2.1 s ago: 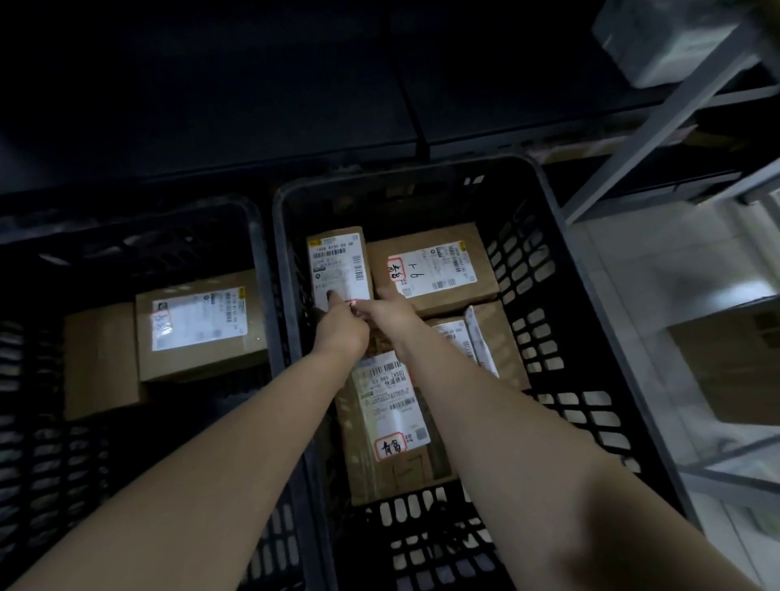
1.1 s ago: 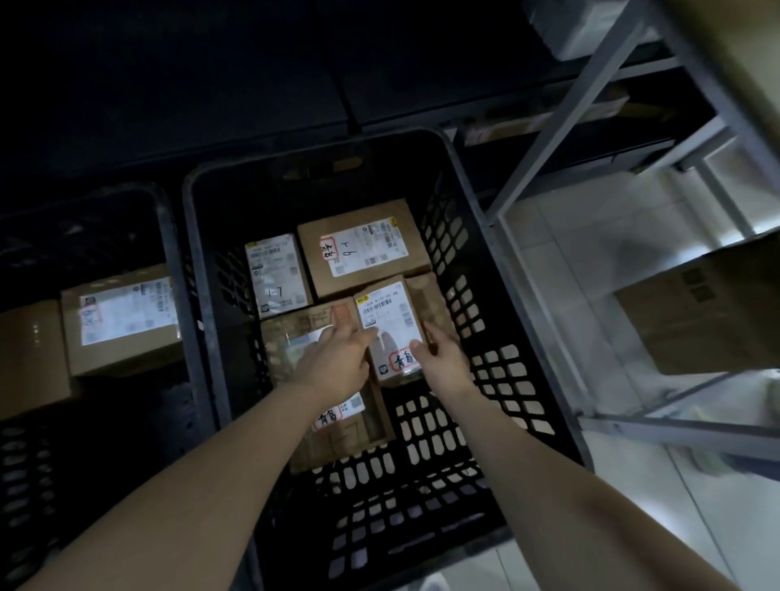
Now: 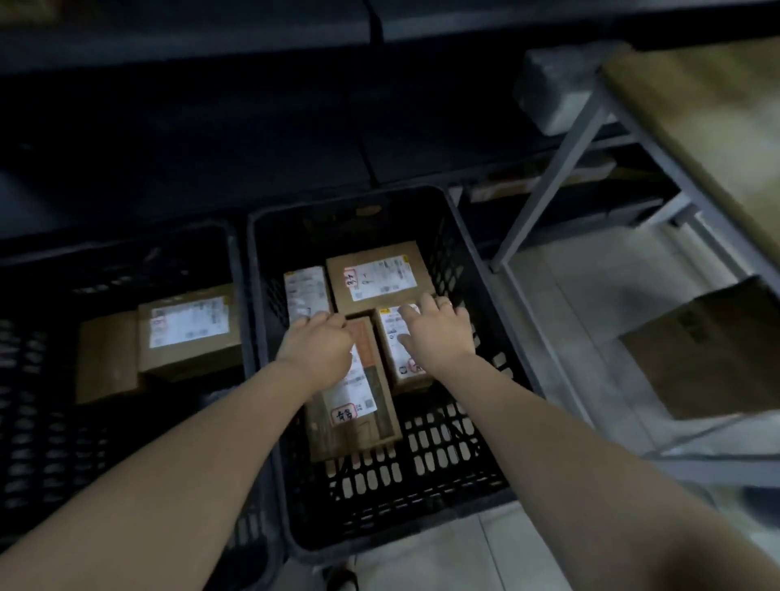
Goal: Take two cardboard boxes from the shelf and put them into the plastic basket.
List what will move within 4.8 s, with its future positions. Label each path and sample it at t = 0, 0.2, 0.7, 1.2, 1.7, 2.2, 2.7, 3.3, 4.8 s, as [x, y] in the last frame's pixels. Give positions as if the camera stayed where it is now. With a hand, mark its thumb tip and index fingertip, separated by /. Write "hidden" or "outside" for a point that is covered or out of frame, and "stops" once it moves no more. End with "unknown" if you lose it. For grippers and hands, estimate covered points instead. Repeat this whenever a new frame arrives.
left hand: [345, 344]/[358, 322] [274, 369]/[276, 338] unknown
right hand: [401, 328]/[406, 303] [337, 331]/[339, 293] unknown

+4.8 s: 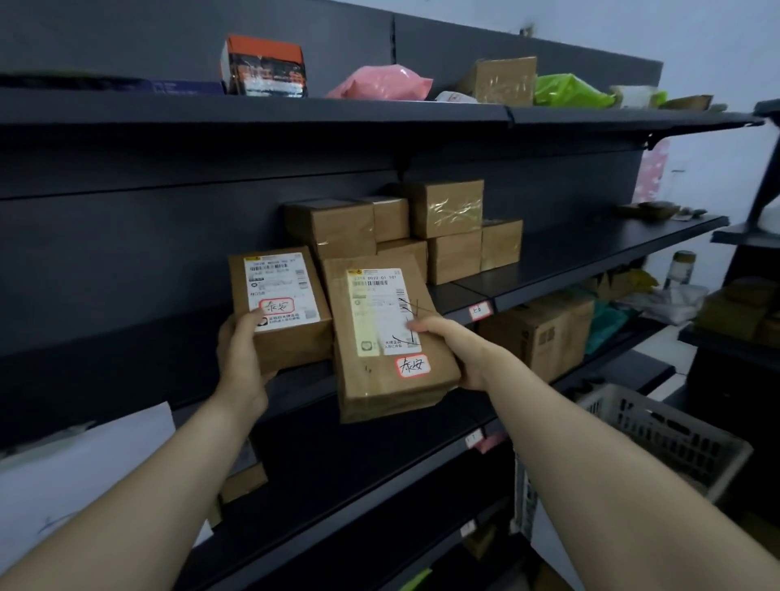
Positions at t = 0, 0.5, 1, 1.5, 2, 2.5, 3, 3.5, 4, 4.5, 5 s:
small cardboard box with red-stamped label: [280, 305] [441, 323] [702, 365] outside outside outside [777, 574] outside outside stops
large taped cardboard box with yellowish label: [386, 333] [545, 350] outside outside outside outside outside outside outside outside outside
left hand: [265, 306]/[258, 302] [429, 327]/[400, 309] [692, 367]/[638, 342] outside/[736, 453] outside/[774, 546] outside/[746, 573] outside outside outside outside outside
right hand: [406, 330]/[403, 338] [555, 332]/[580, 311] outside outside outside outside outside outside outside outside outside

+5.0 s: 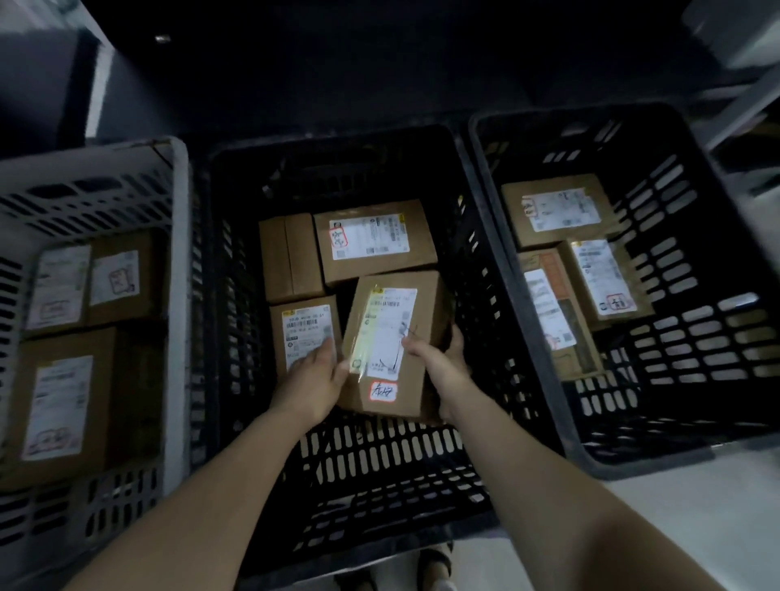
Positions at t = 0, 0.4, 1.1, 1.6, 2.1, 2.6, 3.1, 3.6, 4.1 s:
small cardboard box with red-stamped label: [305, 335] [305, 335] [305, 335] [305, 335] [305, 335] [305, 335] [305, 335] [303, 345] [324, 346]
large taped cardboard box with yellowish label: [394, 344] [405, 311] [397, 304] [397, 309] [401, 310] [402, 315] [385, 288] [411, 290] [408, 307]
left hand: [346, 358]/[330, 332] [314, 357]/[313, 328] [341, 336]/[329, 310] [355, 328]/[330, 296] [381, 323]/[375, 284] [365, 293]/[357, 265] [315, 346]/[311, 328] [371, 358]/[316, 316] [357, 361]/[307, 315]
right hand: [395, 343]/[444, 321] [378, 319]/[464, 302] [357, 327]/[438, 355] [373, 330]/[438, 356] [375, 337]/[434, 356] [437, 317]/[470, 353] [402, 276]/[479, 286] [392, 285]/[483, 255] [389, 303]/[465, 258]

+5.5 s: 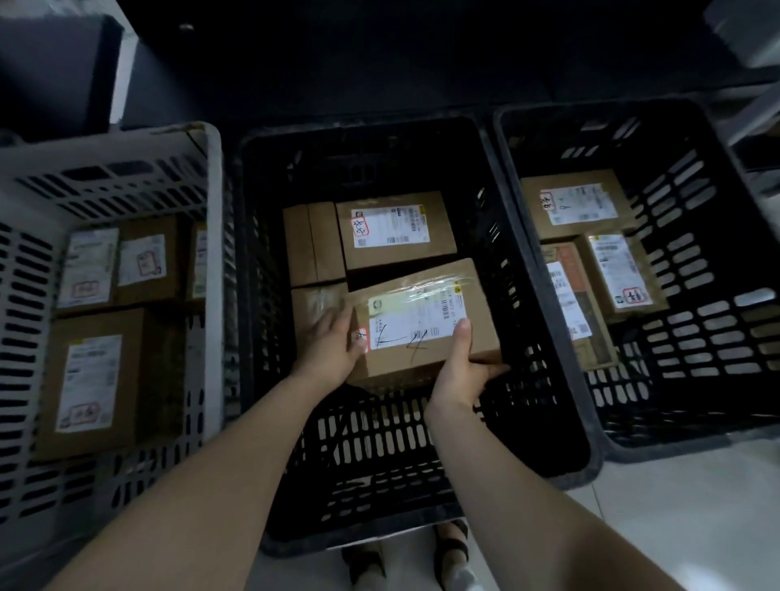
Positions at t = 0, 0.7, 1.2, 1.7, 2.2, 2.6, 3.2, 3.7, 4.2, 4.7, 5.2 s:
large taped cardboard box with yellowish label: [420, 322] [411, 302] [397, 311] stops
left hand: [362, 334]/[344, 296] [361, 373]/[369, 307] [288, 352]/[273, 313] unknown
right hand: [467, 322]/[501, 368] [418, 336]/[423, 348] [371, 333]/[373, 292] unknown

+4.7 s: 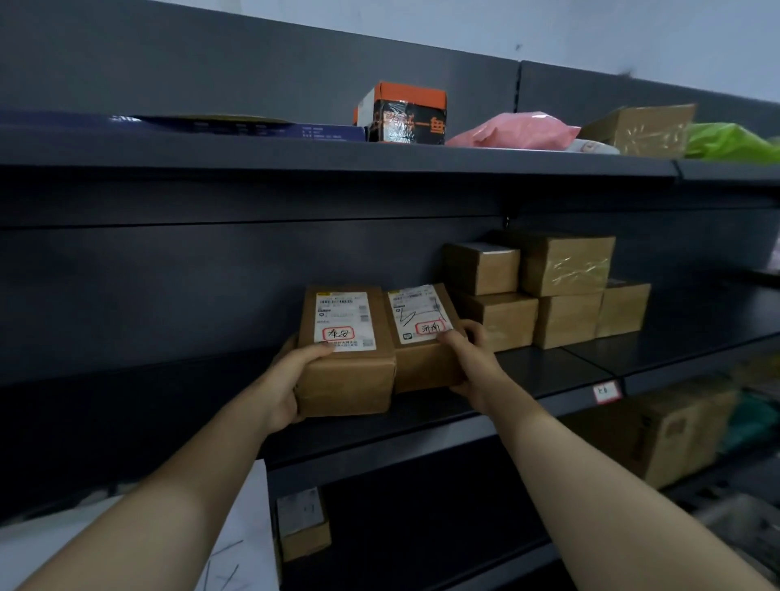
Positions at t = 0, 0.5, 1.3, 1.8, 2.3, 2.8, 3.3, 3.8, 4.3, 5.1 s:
medium cardboard box with red-stamped label: [345, 349] [469, 343] outside outside outside outside outside stops
cardboard box with pen-marked label: [425, 335] [571, 327] outside outside outside outside outside outside outside hidden
left hand: [339, 344]/[323, 334] [459, 344]/[430, 310] outside outside outside outside outside [769, 568]/[758, 560] outside outside
right hand: [438, 333]/[452, 323] [592, 332]/[617, 313] outside outside outside outside outside outside outside outside

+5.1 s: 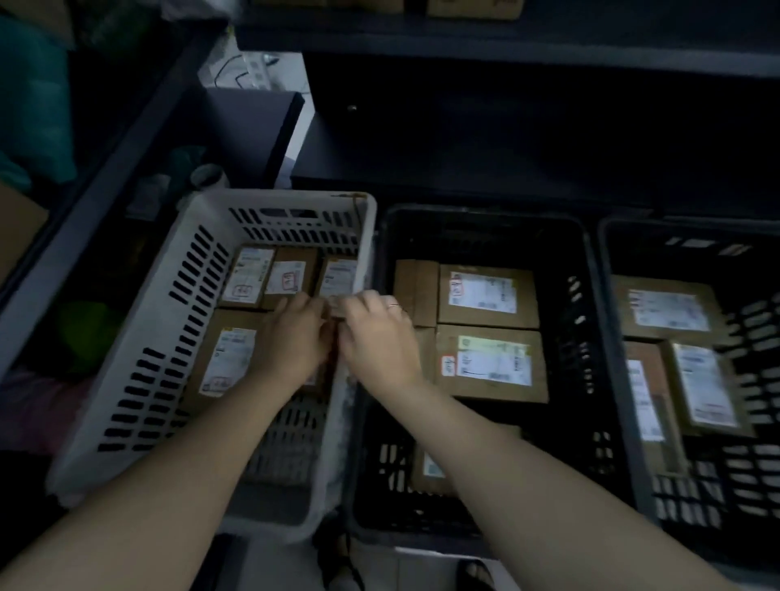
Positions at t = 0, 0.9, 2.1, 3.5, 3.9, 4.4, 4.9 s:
left hand: [326, 321]/[324, 313] [406, 443]/[395, 432] [414, 455]/[415, 442] unknown
right hand: [344, 333]/[341, 311] [472, 441]/[478, 432] [468, 448]/[466, 416] unknown

